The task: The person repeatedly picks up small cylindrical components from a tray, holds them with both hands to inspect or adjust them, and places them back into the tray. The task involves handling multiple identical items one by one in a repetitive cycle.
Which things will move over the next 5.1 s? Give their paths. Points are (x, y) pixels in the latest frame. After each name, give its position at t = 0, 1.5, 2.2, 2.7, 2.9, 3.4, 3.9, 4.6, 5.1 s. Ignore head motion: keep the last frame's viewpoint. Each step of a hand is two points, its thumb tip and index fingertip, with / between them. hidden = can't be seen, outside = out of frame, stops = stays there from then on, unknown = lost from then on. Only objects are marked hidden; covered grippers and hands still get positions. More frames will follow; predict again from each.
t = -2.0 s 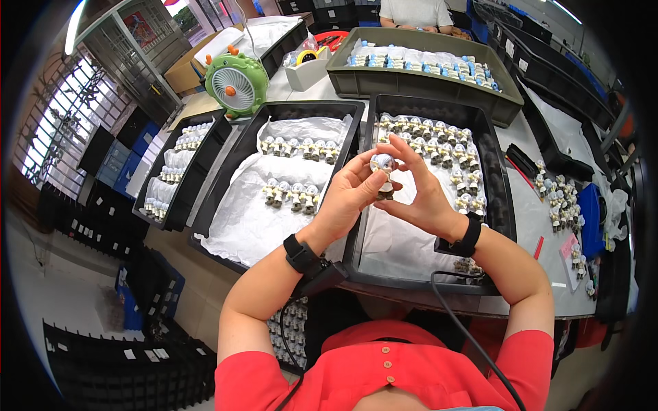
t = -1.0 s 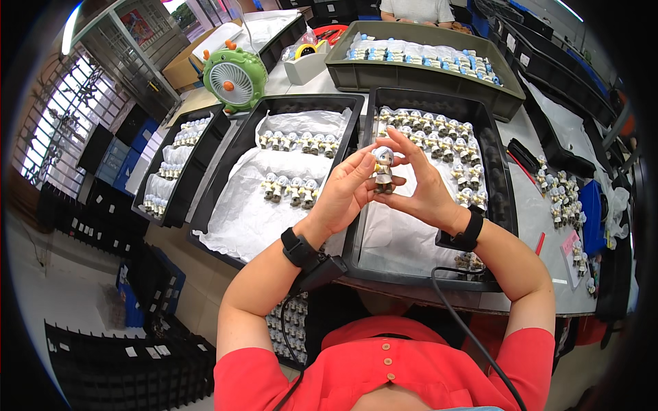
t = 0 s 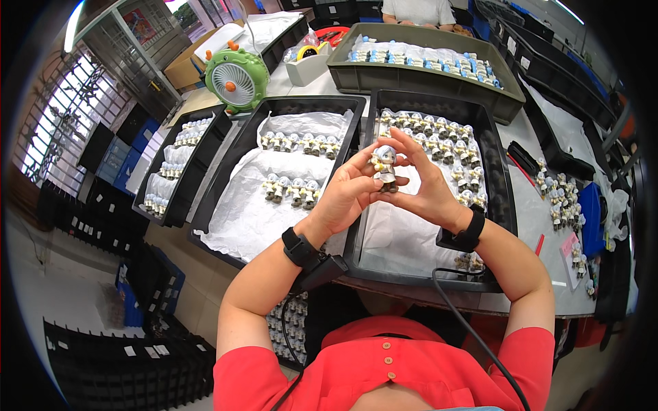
small white figurine with pale blue head: (386, 169) (385, 170) (373, 164) (372, 163) (372, 163) (378, 165) (384, 174) stops
left hand: (381, 178)/(390, 142) (374, 161)/(391, 148) (370, 161)/(371, 144) (370, 157)/(369, 141) (370, 158)/(369, 143) (368, 158)/(376, 139) (373, 160)/(390, 143) (382, 163)/(399, 159) (372, 157)/(396, 156)
right hand: (383, 197)/(392, 128) (385, 199)/(387, 131) (387, 196)/(382, 185) (417, 156)/(403, 160) (397, 180)/(386, 179) (389, 190)/(391, 141) (385, 202)/(389, 141) (384, 197)/(386, 142) (381, 202)/(392, 133)

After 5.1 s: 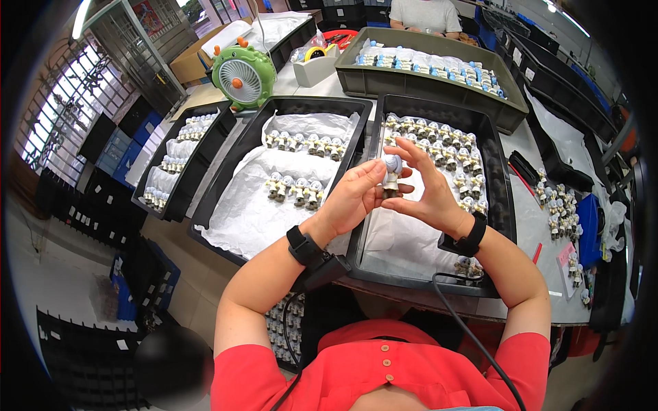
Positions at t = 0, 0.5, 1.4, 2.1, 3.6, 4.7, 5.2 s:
small white figurine with pale blue head: (392, 175) (390, 175) (389, 174) (379, 173) (260, 183) stops
small white figurine with pale blue head: (462, 184) (462, 184) (462, 184) (462, 184) (462, 184) (404, 167) (401, 164)
left hand: (379, 160)/(401, 160) (378, 159)/(401, 158) (377, 157)/(400, 157) (379, 157)/(391, 147) (255, 159)/(252, 154) (403, 169)/(404, 140) (396, 162)/(393, 133)
right hand: (386, 205)/(399, 138) (387, 207)/(396, 140) (388, 204)/(389, 147) (392, 201)/(398, 138) (442, 138)/(445, 121) (403, 181)/(406, 135) (400, 191)/(406, 132)

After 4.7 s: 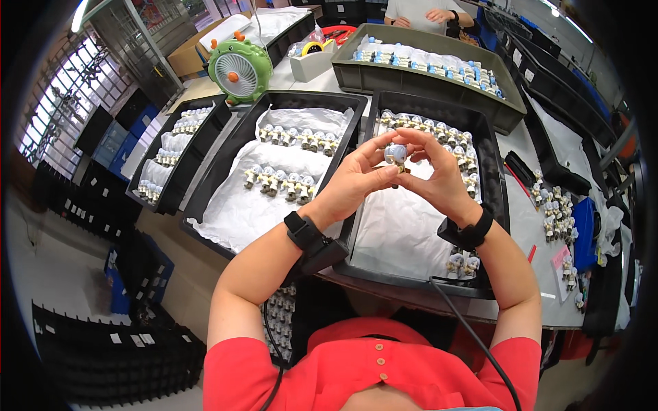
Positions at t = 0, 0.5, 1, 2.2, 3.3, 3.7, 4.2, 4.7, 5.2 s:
small white figurine with pale blue head: (396, 162) (393, 160) (390, 158) (384, 172) (387, 161) stops
left hand: (395, 165)/(397, 136) (388, 157)/(387, 129) (380, 151)/(393, 133) (387, 162)/(405, 146) (373, 141)/(401, 140) (370, 140)/(400, 144) (373, 143)/(399, 147) (391, 173)/(394, 142) (394, 177)/(395, 145)
right hand: (395, 178)/(399, 131) (392, 187)/(399, 127) (390, 186)/(403, 121) (382, 202)/(392, 135) (385, 191)/(402, 124) (387, 187)/(407, 121) (386, 189)/(406, 122) (391, 181)/(398, 131) (392, 178)/(394, 136)

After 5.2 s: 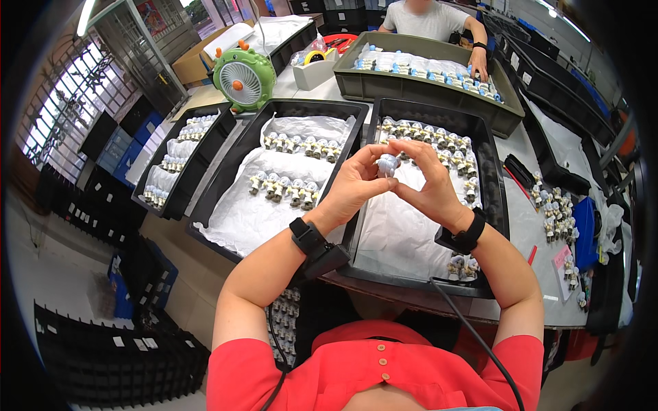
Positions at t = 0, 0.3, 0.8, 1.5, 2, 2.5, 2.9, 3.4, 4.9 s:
small white figurine with pale blue head: (388, 167) (388, 166) (370, 153) (248, 178) (249, 176) (246, 179) (246, 179) (246, 179) hidden
white tissue paper sheet: (263, 204) (263, 204) (263, 204) (263, 204) (263, 204) (267, 218) (261, 221) (262, 217) (287, 158)
left hand: (394, 182)/(396, 151) (396, 178)/(396, 149) (381, 150)/(374, 134) (249, 170)/(245, 162) (246, 175)/(246, 170) (259, 226)/(258, 212) (221, 225)/(211, 213) (215, 212)/(220, 203) (325, 189)/(318, 162)
right hand: (393, 183)/(394, 142) (392, 183)/(394, 143) (402, 174)/(400, 145) (403, 173)/(398, 154) (400, 176)/(395, 165) (404, 172)/(401, 166) (400, 177)/(396, 172) (323, 235)/(301, 191) (406, 135)/(408, 126)

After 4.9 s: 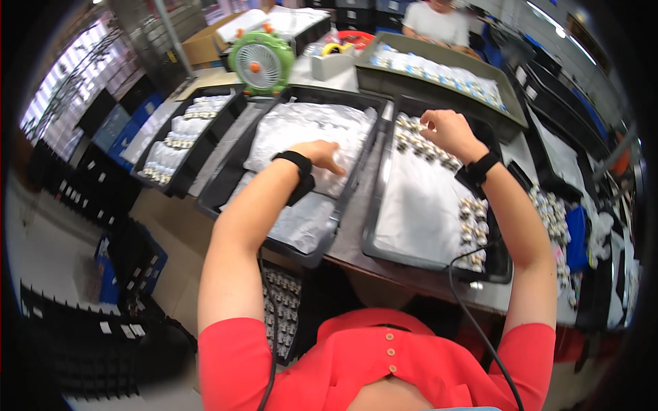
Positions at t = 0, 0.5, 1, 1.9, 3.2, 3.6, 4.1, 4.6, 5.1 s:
small white figurine with pale blue head: hidden (476, 189) (468, 171) (424, 159) (423, 164) (420, 167) (422, 164) (423, 163) (371, 157)
left hand: (341, 176)/(334, 150) (391, 136)/(388, 120) (426, 173)/(426, 160) (418, 163)/(417, 146) (405, 151)/(417, 148) (420, 175)/(423, 153) (411, 158)/(423, 153) (405, 148)/(423, 150) (376, 171)/(375, 154)
right hand: (425, 132)/(427, 124) (468, 186)/(475, 174) (463, 177)/(466, 152) (415, 183)/(426, 142) (411, 191)/(424, 143) (408, 193)/(420, 150) (407, 198)/(418, 146) (411, 196)/(418, 142) (417, 190)/(424, 136)

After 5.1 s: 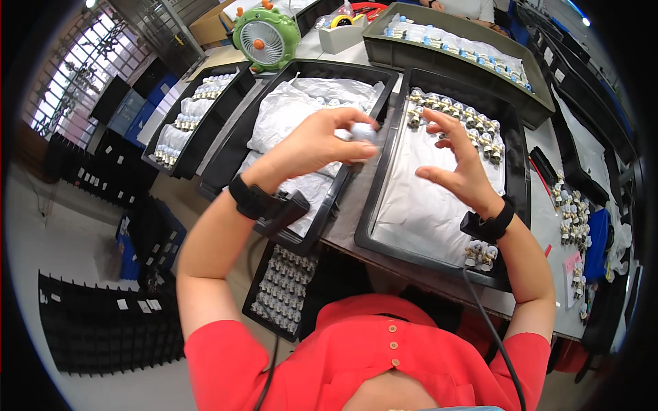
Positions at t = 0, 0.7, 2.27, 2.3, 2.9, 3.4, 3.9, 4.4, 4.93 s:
small white figurine with pale blue head: (362, 138) (325, 184) (327, 181) (327, 181) (327, 181) (327, 181) (327, 181) hidden hidden
small white figurine with pale blue head: hidden (459, 137) (418, 144) (418, 144) (412, 150) (415, 150) (415, 148) (413, 145) hidden
left hand: (371, 154)/(373, 133) (321, 187)/(323, 186) (407, 139)/(405, 125) (407, 139)/(405, 125) (417, 148)/(424, 138) (404, 134)/(427, 134) (402, 129)/(427, 132) (405, 143)/(418, 124) (319, 131)/(321, 109)
right hand: (419, 175)/(427, 113) (455, 150)/(456, 136) (415, 175)/(426, 117) (415, 175)/(425, 118) (418, 172)/(419, 125) (410, 182)/(429, 112) (411, 178)/(431, 111) (407, 177)/(427, 118) (397, 164)/(411, 115)

